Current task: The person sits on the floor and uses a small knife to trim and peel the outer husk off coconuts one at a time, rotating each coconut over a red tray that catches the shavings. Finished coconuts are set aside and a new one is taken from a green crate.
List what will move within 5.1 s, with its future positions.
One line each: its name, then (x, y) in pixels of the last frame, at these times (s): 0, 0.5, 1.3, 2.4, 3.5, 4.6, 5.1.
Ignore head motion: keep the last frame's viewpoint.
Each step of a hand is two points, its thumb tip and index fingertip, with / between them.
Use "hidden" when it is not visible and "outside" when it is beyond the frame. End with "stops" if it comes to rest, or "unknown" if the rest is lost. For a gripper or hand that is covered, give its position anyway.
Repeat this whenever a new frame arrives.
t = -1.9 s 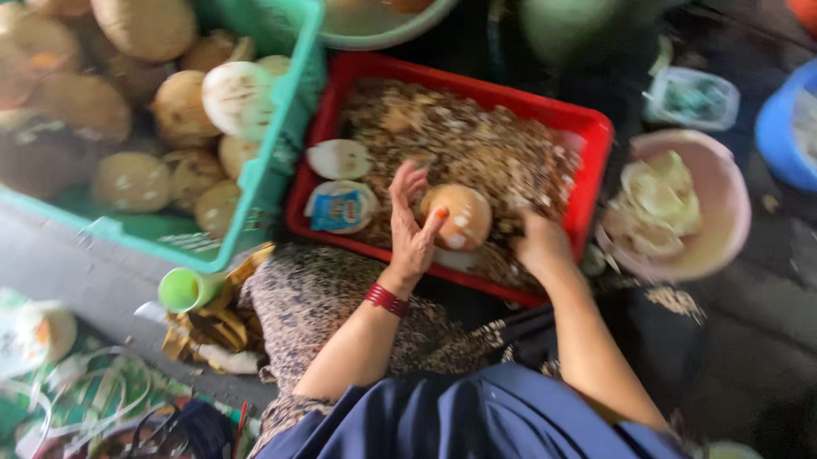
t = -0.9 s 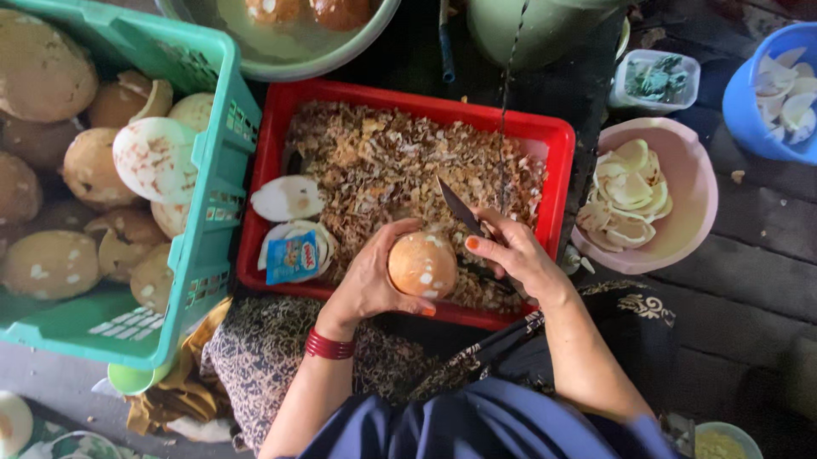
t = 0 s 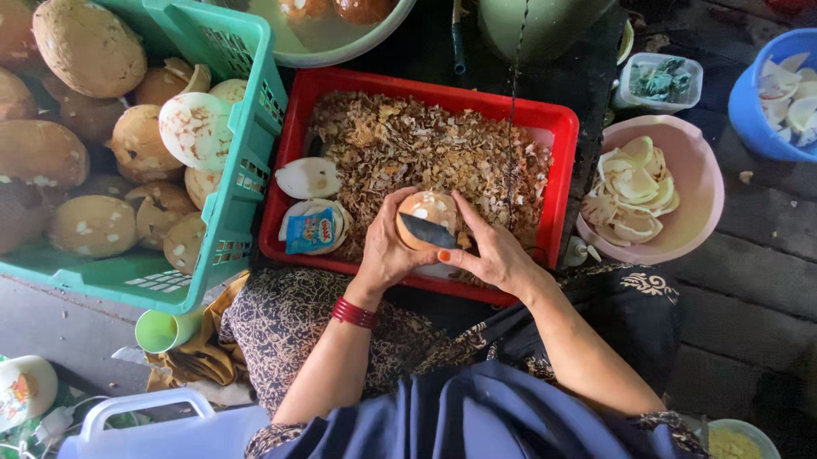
coconut with brown skin: (428, 219) (424, 230) (423, 211) (432, 199) (435, 214) (435, 254) (436, 270)
large knife with wooden handle: (442, 237) (463, 229) (465, 219) (480, 216) (485, 260) (449, 257) (477, 197)
left hand: (449, 256)/(413, 188) (453, 265)/(407, 201) (449, 241)/(405, 184) (460, 226)/(408, 175) (460, 241)/(421, 183) (455, 294)/(417, 222) (452, 311)/(421, 233)
right hand: (437, 262)/(454, 193) (449, 226)/(448, 202) (445, 208)/(443, 193) (480, 178)/(475, 218) (466, 208)/(452, 198) (440, 275)/(467, 212) (472, 249)/(488, 214)

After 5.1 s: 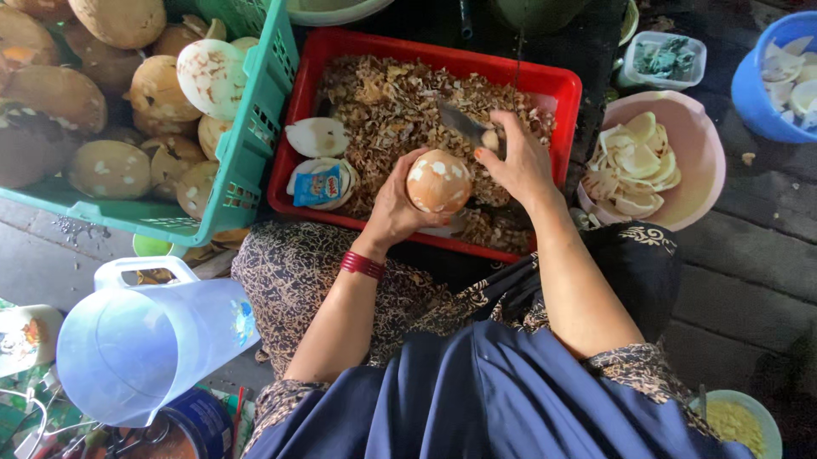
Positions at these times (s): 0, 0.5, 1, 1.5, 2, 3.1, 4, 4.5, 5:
coconut with brown skin: (438, 182) (430, 193) (426, 200) (437, 193) (447, 191) (449, 199) (437, 184) (440, 184) (445, 181)
small black-handled peeling knife: hidden hidden (473, 164) (443, 157) (458, 151) (455, 152) (448, 153) (444, 153) (465, 128)
left hand: (452, 221)/(424, 148) (445, 227)/(422, 159) (439, 234)/(414, 163) (457, 227)/(428, 164) (460, 221)/(437, 159) (459, 227)/(442, 166) (459, 209)/(437, 155) (459, 204)/(449, 154) (460, 209)/(438, 153)
right hand: (473, 168)/(488, 135) (485, 217)/(486, 183) (481, 189)/(481, 170) (456, 180)/(450, 171) (453, 169)/(442, 162) (455, 176)/(446, 167) (446, 179)/(446, 168) (456, 172)/(453, 160) (459, 163)/(454, 156)

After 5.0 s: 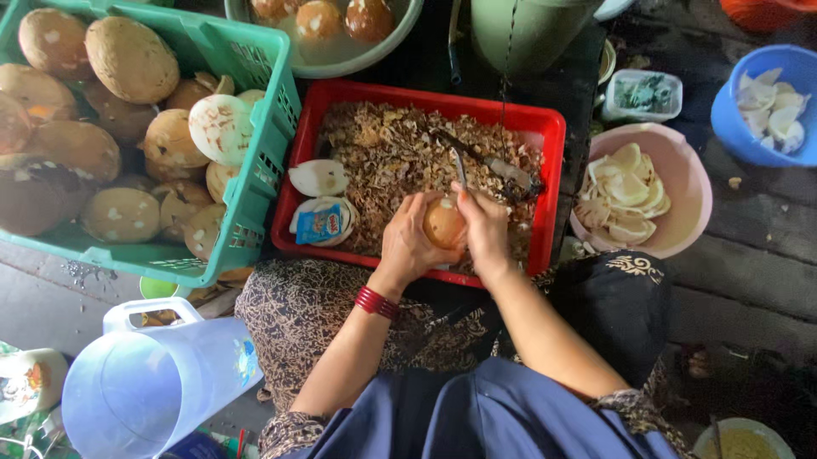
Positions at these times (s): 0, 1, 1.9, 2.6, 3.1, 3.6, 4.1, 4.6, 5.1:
coconut with brown skin: (444, 222) (436, 222) (453, 234) (442, 221) (441, 224) (443, 225) (458, 233) (453, 221) (452, 227)
small black-handled peeling knife: (461, 172) (420, 191) (450, 188) (412, 226) (430, 191) (442, 194) (461, 184) (464, 172) (454, 183)
left hand: (460, 249)/(436, 196) (462, 246)/(446, 194) (466, 261)/(446, 204) (460, 246)/(438, 197) (457, 237)/(439, 198) (469, 242)/(453, 199) (465, 259)/(458, 203) (466, 248)/(446, 196) (466, 242)/(450, 196)
right hand: (457, 205)/(452, 198) (449, 215)/(449, 209) (452, 210)/(447, 210) (445, 229)/(447, 209) (449, 217)/(447, 202) (460, 209)/(458, 198) (463, 205)/(453, 210) (463, 200)/(454, 194) (455, 207)/(454, 202)

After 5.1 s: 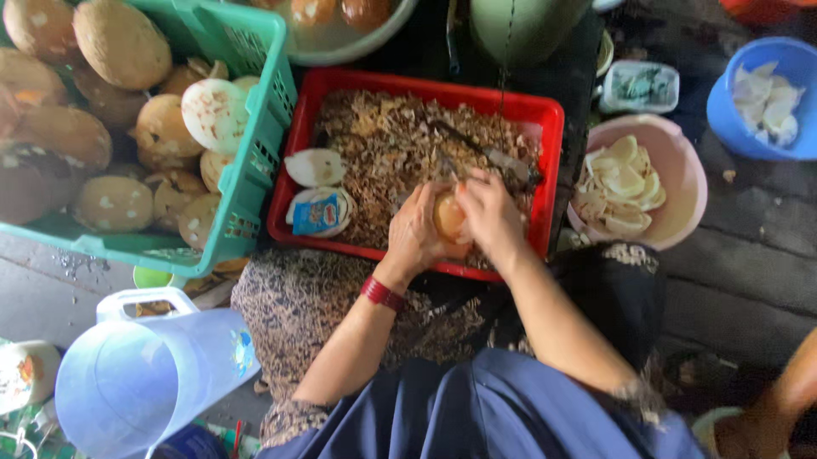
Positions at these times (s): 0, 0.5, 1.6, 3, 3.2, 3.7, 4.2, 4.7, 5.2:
coconut with brown skin: (451, 215) (453, 216) (458, 216) (457, 209) (444, 198) (448, 206) (459, 215) (450, 204) (439, 204)
small black-handled peeling knife: (452, 172) (475, 167) (459, 180) (477, 177) (422, 206) (455, 165) (459, 173) (456, 163) hidden
right hand: (453, 196)/(452, 191) (473, 188)/(460, 183) (461, 195)/(452, 199) (471, 179)/(459, 179) (454, 200)/(455, 187) (457, 192)/(452, 185) (460, 185)/(462, 185) (458, 181)/(450, 175) (447, 188)/(447, 178)

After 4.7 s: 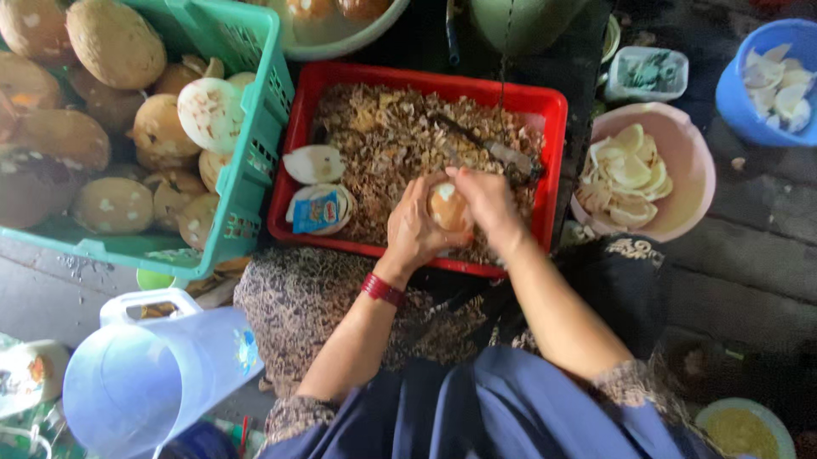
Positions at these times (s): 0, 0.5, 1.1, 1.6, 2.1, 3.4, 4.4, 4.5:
small black-handled peeling knife: (453, 164) hidden hidden (486, 161) (426, 182) (485, 169) (479, 164) (483, 148)
left hand: (467, 237)/(442, 183) (470, 231)/(446, 180) (466, 234)/(435, 178) (471, 239)/(438, 173) (470, 229)/(437, 174) (472, 237)/(443, 184) (474, 227)/(437, 177) (470, 228)/(424, 166)
right hand: (455, 184)/(447, 177) (444, 191)/(444, 180) (460, 195)/(460, 188) (471, 176)/(454, 171) (456, 189)/(454, 174) (479, 176)/(463, 173) (474, 171)/(454, 168) (473, 171)/(458, 165)

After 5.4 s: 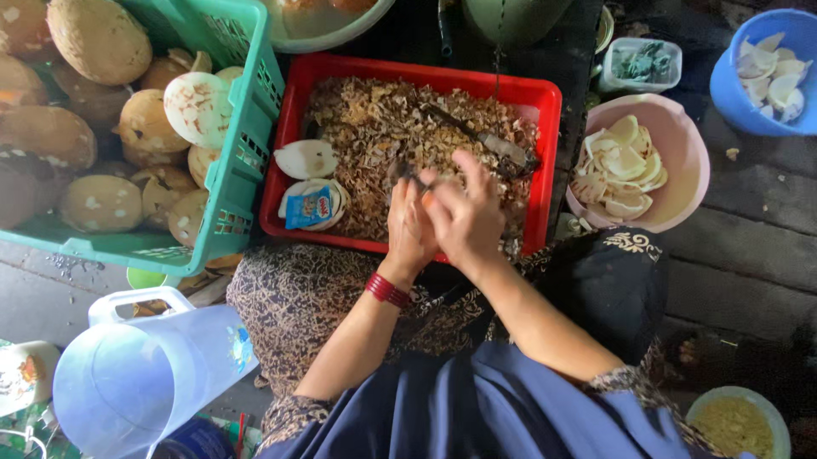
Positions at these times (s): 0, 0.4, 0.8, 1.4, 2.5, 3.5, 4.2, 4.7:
small black-handled peeling knife: (412, 180) (413, 184) (414, 187) (447, 155) (461, 157) (448, 162) (407, 176) (439, 161)
left hand: (451, 211)/(435, 172) (459, 220)/(429, 170) (459, 209)/(430, 164) (460, 225)/(422, 168) (459, 233)/(415, 167) (455, 235)/(439, 174) (459, 206)/(435, 165) (461, 211)/(432, 163)
right hand: (447, 185)/(447, 173) (447, 188)/(449, 176) (445, 191)/(446, 180) (451, 181)/(455, 175) (469, 176)/(454, 170) (446, 173)/(434, 181) (440, 184)/(445, 171) (450, 179)/(447, 170)

